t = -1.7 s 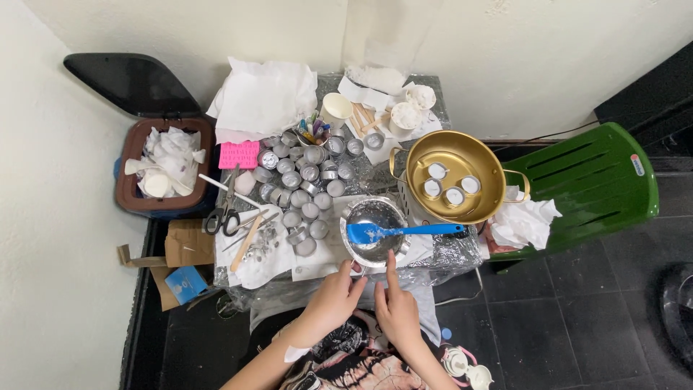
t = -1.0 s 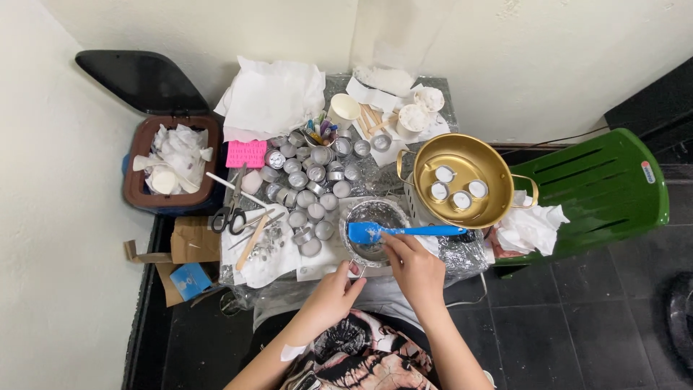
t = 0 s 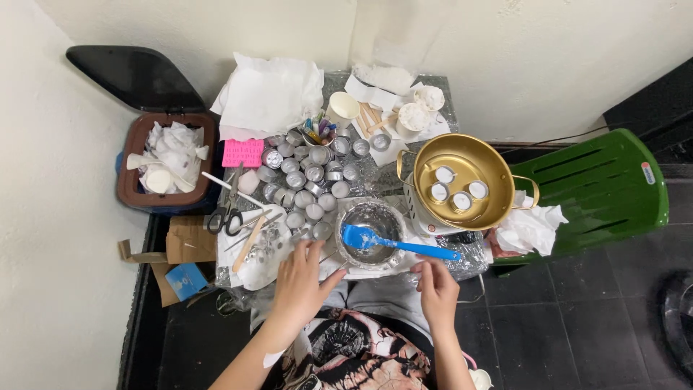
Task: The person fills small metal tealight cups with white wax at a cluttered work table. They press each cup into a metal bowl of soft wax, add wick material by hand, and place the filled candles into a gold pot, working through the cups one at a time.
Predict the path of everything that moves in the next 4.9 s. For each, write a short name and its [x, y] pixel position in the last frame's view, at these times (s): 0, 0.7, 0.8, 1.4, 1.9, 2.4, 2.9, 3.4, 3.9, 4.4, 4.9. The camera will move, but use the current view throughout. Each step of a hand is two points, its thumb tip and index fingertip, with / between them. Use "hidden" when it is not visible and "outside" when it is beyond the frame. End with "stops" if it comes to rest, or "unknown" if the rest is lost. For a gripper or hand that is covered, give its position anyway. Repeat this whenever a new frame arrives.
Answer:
blue silicone spatula: [396, 245] [334, 232] [332, 235] [337, 236] [340, 236] [341, 236] [340, 237] [343, 236] [344, 233] [341, 231] [342, 237]
left hand: [345, 273]/[322, 245] [344, 230]/[345, 226] [343, 232]/[346, 228] [344, 232]/[347, 230] [348, 234]/[353, 234] [349, 236]/[351, 234] [347, 235]/[347, 232] [350, 237]/[348, 233] [351, 234]/[348, 231] [347, 231]/[345, 228] [349, 240]/[348, 236]
right hand: [424, 264]/[420, 263] [397, 257]/[415, 232] [398, 257]/[415, 231] [399, 255]/[404, 235] [397, 248]/[400, 241] [404, 236]/[408, 209] [396, 235]/[415, 204] [396, 229]/[402, 206] [395, 228]/[393, 206] [385, 247]/[386, 224] [382, 228]/[390, 216]

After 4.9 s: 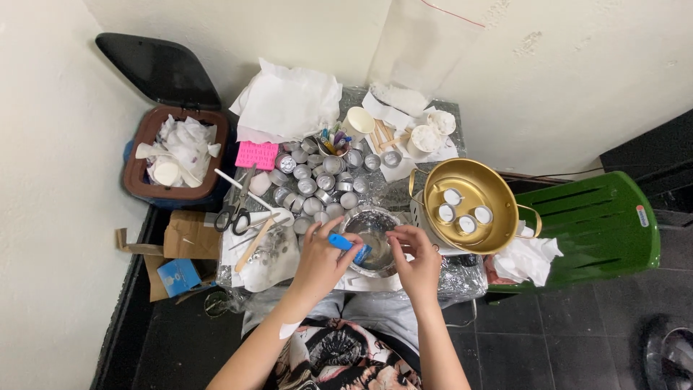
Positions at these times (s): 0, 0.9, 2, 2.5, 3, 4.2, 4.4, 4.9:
blue silicone spatula: [349, 246] [347, 247] [345, 247] [348, 246] [344, 236] [374, 236] [385, 228] [407, 233]
left hand: [360, 248]/[358, 244] [360, 249]/[358, 245] [361, 249]/[357, 245] [361, 249]/[358, 245] [358, 238]/[355, 234] [374, 243]/[372, 232] [366, 244]/[371, 229] [382, 248]/[382, 237]
right hand: [392, 240]/[400, 229] [380, 241]/[388, 222] [373, 216]/[366, 202] [377, 228]/[379, 223] [388, 239]/[384, 225] [376, 249]/[386, 223] [391, 228]/[398, 220] [419, 226]/[422, 218]

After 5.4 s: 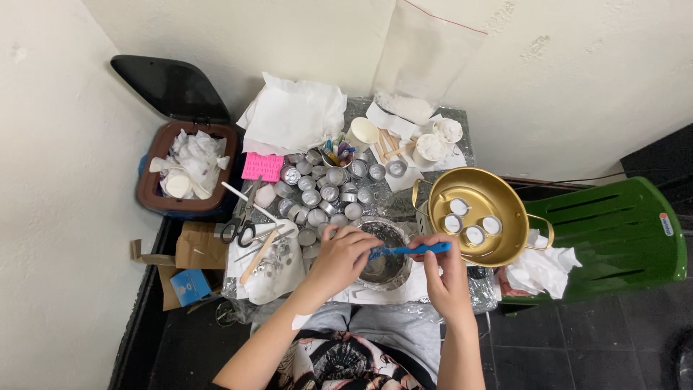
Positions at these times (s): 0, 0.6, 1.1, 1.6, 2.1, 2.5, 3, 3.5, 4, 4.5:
blue silicone spatula: [407, 250] [407, 249] [430, 254] [430, 258] [432, 256] [432, 258] [431, 257] [429, 261] [433, 263] [426, 257]
left hand: [369, 252]/[378, 247] [367, 269]/[367, 261] [345, 256]/[350, 249] [355, 266]/[358, 258] [374, 262]/[381, 240] [376, 267]/[384, 243] [368, 257]/[366, 253] [398, 280]/[398, 246] [375, 269]/[382, 248] [384, 294]/[378, 277]
right hand: [426, 250]/[427, 242] [430, 250]/[433, 241] [468, 257]/[475, 254] [469, 260]/[475, 258] [478, 263]/[480, 261] [476, 264]/[476, 262] [475, 261]/[479, 261] [471, 262]/[472, 263] [472, 259]/[476, 260] [454, 253]/[464, 253]

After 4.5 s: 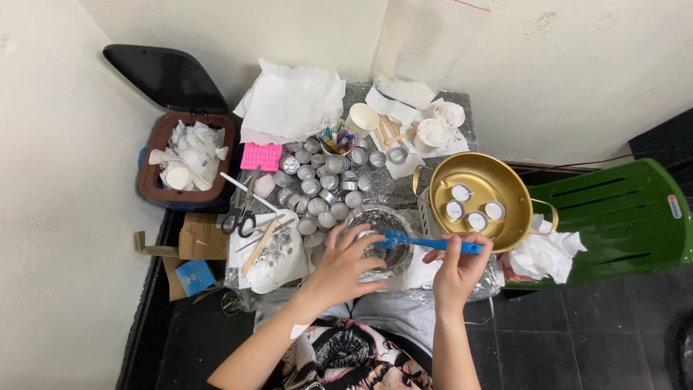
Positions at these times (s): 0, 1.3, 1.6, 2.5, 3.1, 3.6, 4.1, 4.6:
blue silicone spatula: [427, 243] [420, 242] [394, 240] [347, 243] [338, 242] [336, 251] [376, 251] [420, 263]
left hand: [384, 280]/[378, 263] [364, 244]/[358, 243] [381, 251]/[377, 223] [376, 237]/[367, 241] [348, 230]/[352, 220] [319, 244]/[340, 239] [386, 286]/[386, 251] [378, 280]/[378, 244]
right hand: [455, 238]/[464, 238] [447, 241]/[449, 234] [407, 241]/[408, 218] [393, 241]/[393, 225] [396, 269]/[397, 261] [415, 276]/[419, 261] [372, 311]/[391, 287] [424, 327]/[434, 307]

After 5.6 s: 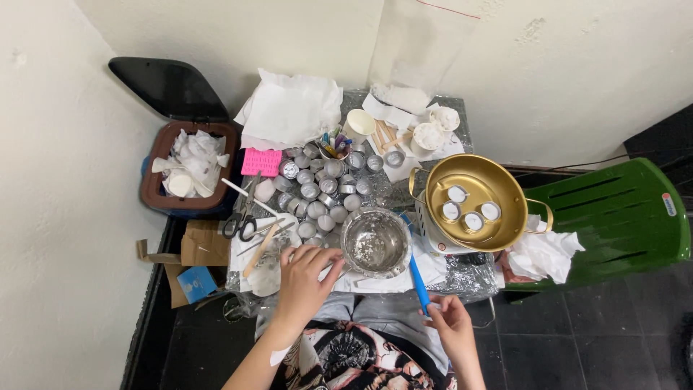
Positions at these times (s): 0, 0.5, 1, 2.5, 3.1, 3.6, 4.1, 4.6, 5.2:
small metal tealight cup: [450, 211] [450, 211] [450, 211] [450, 211] [450, 211] [450, 211] [450, 211] [457, 215] [413, 262]
metal tweezers: hidden hidden hidden hidden [490, 223] [473, 220] [473, 220] [473, 224] [424, 269]
left hand: [343, 265]/[339, 258] [394, 264]/[387, 221] [393, 269]/[417, 227] [366, 272]/[372, 256] [339, 297]/[333, 269] [337, 292]/[333, 262] [337, 290]/[331, 264] [335, 284]/[330, 258] [325, 280]/[320, 258]
right hand: [429, 308]/[439, 312] [457, 274]/[436, 215] [387, 266]/[422, 226] [393, 282]/[400, 246] [499, 231]/[501, 222] [476, 222]/[478, 217] [482, 223]/[478, 217] [490, 230]/[482, 220] [443, 281]/[432, 265]

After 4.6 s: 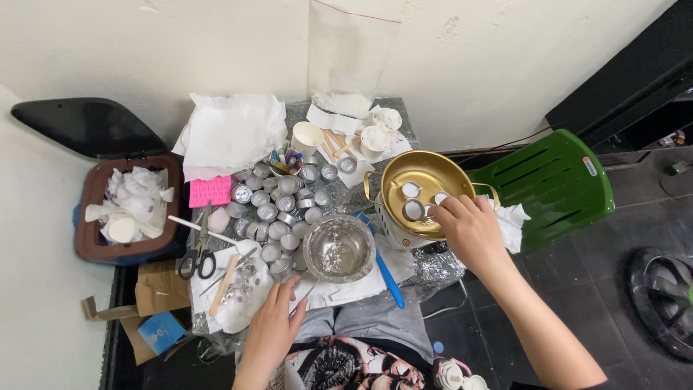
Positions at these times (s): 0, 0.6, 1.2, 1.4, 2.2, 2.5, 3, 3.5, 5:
small metal tealight cup: [413, 210] [380, 263] [360, 268] [361, 273] [345, 247] [341, 238] [345, 231] [345, 236] [358, 246]
metal tweezers: [427, 218] [390, 269] hidden hidden [356, 254] [353, 244] [362, 236] [361, 243] [370, 256]
right hand: [442, 221]/[434, 213] [409, 277]/[396, 264] [382, 275]/[370, 265] [385, 280]/[372, 270] [364, 255]/[362, 250] [364, 245]/[363, 238] [374, 239]/[368, 239] [373, 246]/[367, 245] [389, 267]/[376, 254]

